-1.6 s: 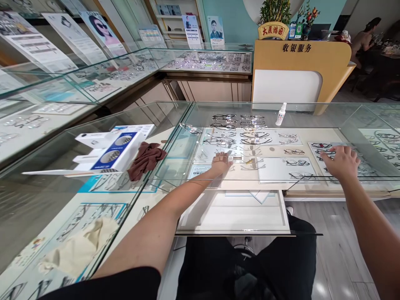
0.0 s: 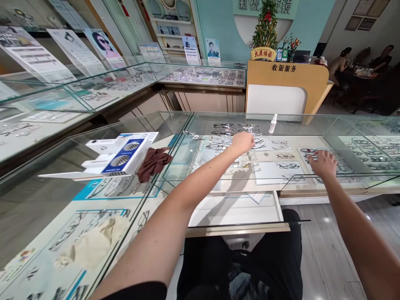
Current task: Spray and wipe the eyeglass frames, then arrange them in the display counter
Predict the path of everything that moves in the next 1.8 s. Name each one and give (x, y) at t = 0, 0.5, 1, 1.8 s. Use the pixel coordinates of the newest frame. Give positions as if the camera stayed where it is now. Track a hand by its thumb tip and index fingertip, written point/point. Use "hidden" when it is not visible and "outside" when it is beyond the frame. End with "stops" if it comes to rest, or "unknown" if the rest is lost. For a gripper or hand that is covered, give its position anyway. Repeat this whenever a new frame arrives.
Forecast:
black-framed eyeglasses: (254, 143) (252, 145) (232, 145) (239, 145)
left hand: (251, 144)/(252, 145) (255, 139)/(250, 144) (235, 145)/(231, 149) (236, 148)/(235, 147)
right hand: (309, 155)/(313, 154) (305, 154)/(307, 154) (232, 146)/(237, 151) (256, 136)/(256, 138)

